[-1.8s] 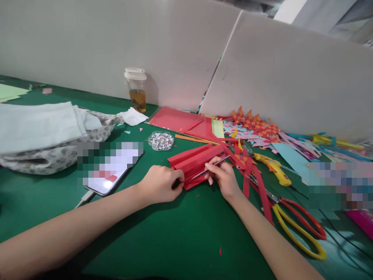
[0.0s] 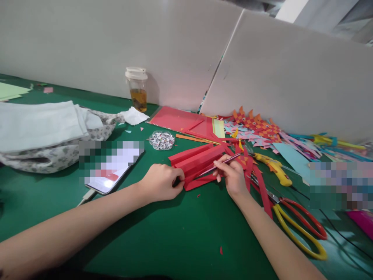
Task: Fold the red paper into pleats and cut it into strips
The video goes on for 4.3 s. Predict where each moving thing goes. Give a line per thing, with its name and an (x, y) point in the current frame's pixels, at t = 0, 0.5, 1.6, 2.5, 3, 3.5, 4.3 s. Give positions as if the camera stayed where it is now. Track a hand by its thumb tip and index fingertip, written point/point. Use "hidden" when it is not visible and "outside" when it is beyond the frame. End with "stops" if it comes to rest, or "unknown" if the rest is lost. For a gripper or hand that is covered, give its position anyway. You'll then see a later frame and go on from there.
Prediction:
thin metal craft tool: (220, 165) (212, 168) (210, 168) (211, 169) (210, 169) (216, 167) (216, 167)
right hand: (215, 161)/(219, 166) (209, 165)/(212, 169) (206, 165)/(209, 170) (206, 165)/(210, 171) (206, 165)/(210, 171) (211, 162)/(215, 169) (211, 163)/(214, 169)

